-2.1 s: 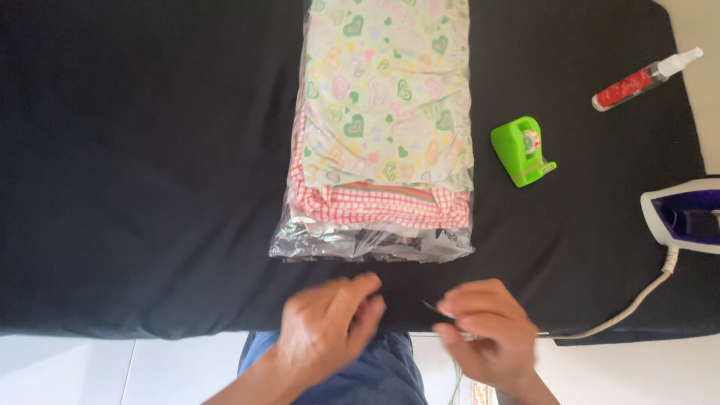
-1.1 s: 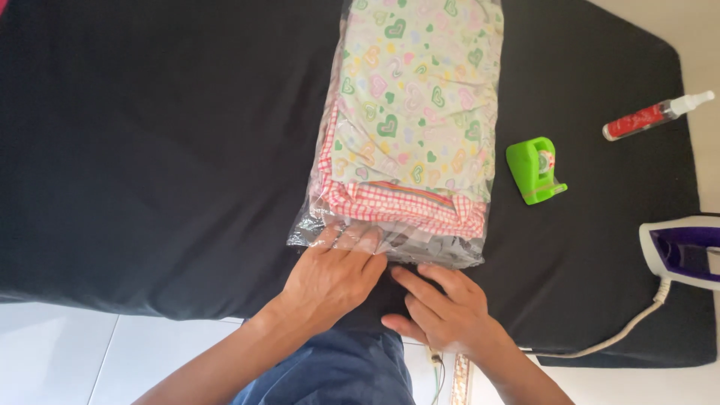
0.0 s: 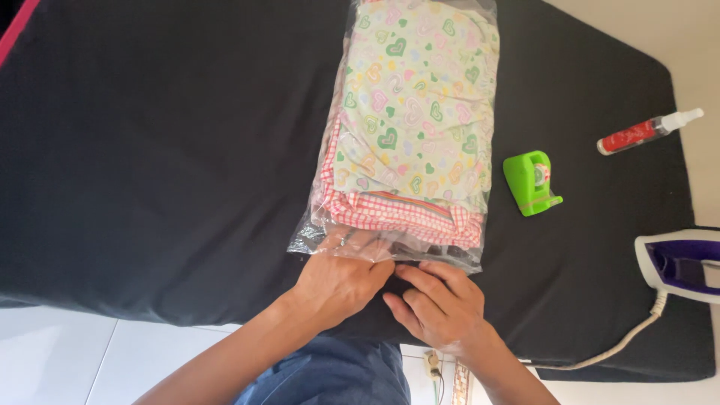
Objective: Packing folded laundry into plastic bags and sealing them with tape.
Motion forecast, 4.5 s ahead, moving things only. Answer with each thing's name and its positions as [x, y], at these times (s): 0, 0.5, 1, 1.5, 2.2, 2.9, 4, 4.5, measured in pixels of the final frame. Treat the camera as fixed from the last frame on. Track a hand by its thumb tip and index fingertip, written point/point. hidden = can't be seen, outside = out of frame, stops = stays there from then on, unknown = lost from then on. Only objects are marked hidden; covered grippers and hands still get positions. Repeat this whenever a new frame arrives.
clear plastic bag of folded laundry: [409, 126] [406, 122] [415, 115] [418, 115] [417, 110] [412, 120] [450, 123] [450, 123]
left hand: [380, 276]/[382, 265] [376, 310]/[383, 282] [388, 237]/[417, 158] [392, 252]/[406, 159] [379, 223]/[406, 161] [371, 236]/[398, 162] [544, 228]/[550, 147] [546, 214]/[539, 155]
right hand: [389, 289]/[408, 294] [399, 270]/[413, 284] [405, 271]/[419, 289] [414, 251]/[431, 266] [413, 225]/[429, 238] [449, 216]/[461, 213] [559, 185]/[547, 187] [564, 184]/[551, 184]

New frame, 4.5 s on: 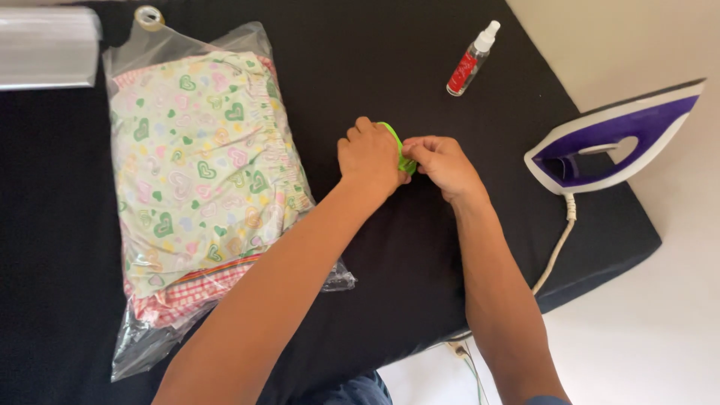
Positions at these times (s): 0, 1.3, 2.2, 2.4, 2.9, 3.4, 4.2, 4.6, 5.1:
piece of clear tape: hidden [415, 139] [394, 175] [417, 147] [378, 205] [345, 255] [353, 237] [350, 230] hidden
left hand: [406, 182]/[372, 134] [402, 156]/[401, 138] [386, 182]/[379, 180] [356, 224]/[350, 191] [293, 256]/[303, 235] [334, 277]/[320, 259] [339, 248]/[332, 237] [343, 248]/[332, 235] [344, 240]/[336, 227]
right hand: [407, 148]/[401, 151] [456, 129]/[425, 133] [408, 164]/[406, 143] [422, 149]/[433, 139] [346, 310]/[344, 279] [353, 253]/[353, 249] [364, 240]/[360, 220] [359, 234]/[358, 214] [359, 235]/[358, 216]

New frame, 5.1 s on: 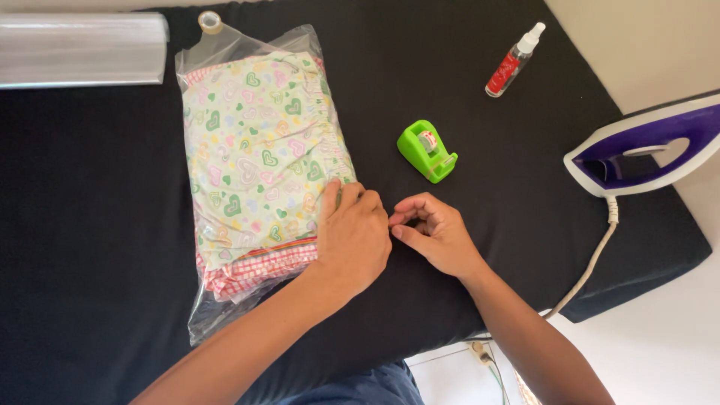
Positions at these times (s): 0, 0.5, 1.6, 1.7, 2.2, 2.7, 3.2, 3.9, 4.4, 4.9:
piece of clear tape: hidden hidden hidden hidden [456, 165] [421, 183] [362, 213] [299, 241] [248, 249] [248, 221]
left hand: [385, 231]/[378, 218] [359, 224]/[357, 179] [453, 191]/[403, 144] [447, 187]/[404, 138] [443, 186]/[409, 137] [462, 188]/[428, 150] [352, 233]/[355, 233] [281, 253]/[279, 249] [220, 250]/[237, 231] [167, 324]/[142, 282]
right hand: [398, 228]/[398, 210] [391, 213]/[393, 200] [441, 152]/[441, 156] [445, 153]/[442, 158] [459, 170]/[455, 168] [506, 167]/[487, 166] [419, 200]/[380, 208] [360, 211]/[321, 241] [269, 258]/[260, 214] [257, 230]/[258, 214]

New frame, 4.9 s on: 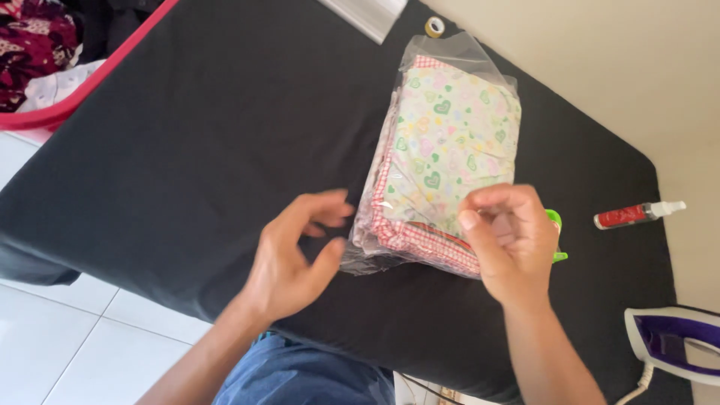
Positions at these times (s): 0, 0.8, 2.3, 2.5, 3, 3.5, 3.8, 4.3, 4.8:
clear plastic bag of folded laundry: [443, 163] [439, 163] [432, 172] [430, 173] [430, 172] [432, 168] [446, 164] [421, 179] [384, 232]
left hand: [345, 245]/[346, 201] [349, 217]/[346, 208] [350, 205]/[352, 220] [348, 205]/[353, 218] [356, 236]/[355, 209] [355, 236]/[354, 209] [346, 209]/[352, 187] [300, 154]/[302, 140] [283, 176]/[265, 140]
right hand: [463, 218]/[478, 207] [360, 213]/[347, 154] [344, 214]/[332, 182] [343, 219]/[330, 182] [357, 199]/[347, 172] [374, 187]/[357, 167] [487, 142]/[501, 126] [485, 221]/[459, 205] [564, 342]/[536, 311]

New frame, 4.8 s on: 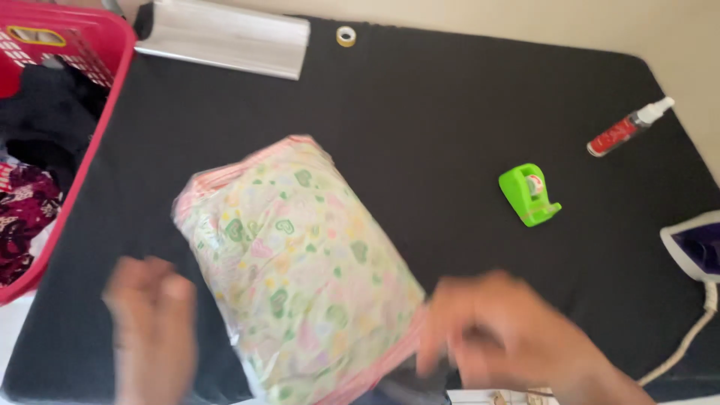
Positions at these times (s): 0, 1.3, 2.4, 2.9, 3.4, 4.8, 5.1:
clear plastic bag of folded laundry: [302, 276] [342, 142] [337, 154] [336, 165] stops
piece of clear tape: hidden hidden hidden hidden hidden [487, 207] [498, 224]
left hand: [176, 282]/[147, 260] [305, 239]/[301, 240] [333, 266]/[307, 266] [480, 323]/[477, 274] [480, 234]/[450, 180] [475, 226]/[441, 177] [478, 221]/[436, 175]
right hand: [474, 298]/[452, 278] [417, 214]/[417, 208] [468, 193]/[477, 191] [474, 202]/[495, 197] [483, 201]/[479, 200] [494, 213]/[492, 215] [502, 219]/[497, 218]

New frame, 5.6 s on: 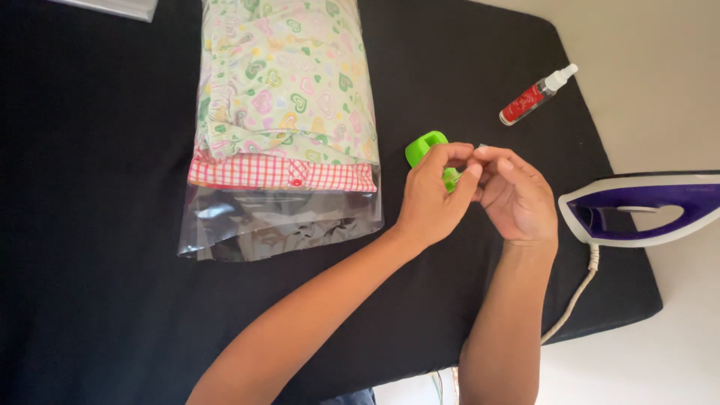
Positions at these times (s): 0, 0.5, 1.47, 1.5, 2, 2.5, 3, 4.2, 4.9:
clear plastic bag of folded laundry: [283, 101] [283, 101] [279, 108] [278, 108] [279, 110] [276, 111] [273, 110] [268, 107] [264, 110]
piece of clear tape: [479, 150] [478, 162] [313, 265] [312, 262] [306, 244] [308, 228] hidden hidden hidden
left hand: [475, 168]/[467, 152] [476, 173]/[469, 174] [282, 258]/[280, 235] [286, 256]/[283, 238] [289, 240]/[287, 228] [289, 238]/[284, 234] [291, 238]/[292, 218] [296, 234]/[294, 228] [295, 250]/[292, 245]
right hand: [509, 161]/[484, 153] [506, 154]/[492, 149] [331, 323]/[365, 303] [329, 320]/[363, 299] [320, 303]/[356, 279] [317, 282]/[355, 262] [317, 274]/[354, 262] [316, 234]/[314, 225] [313, 240]/[304, 233]

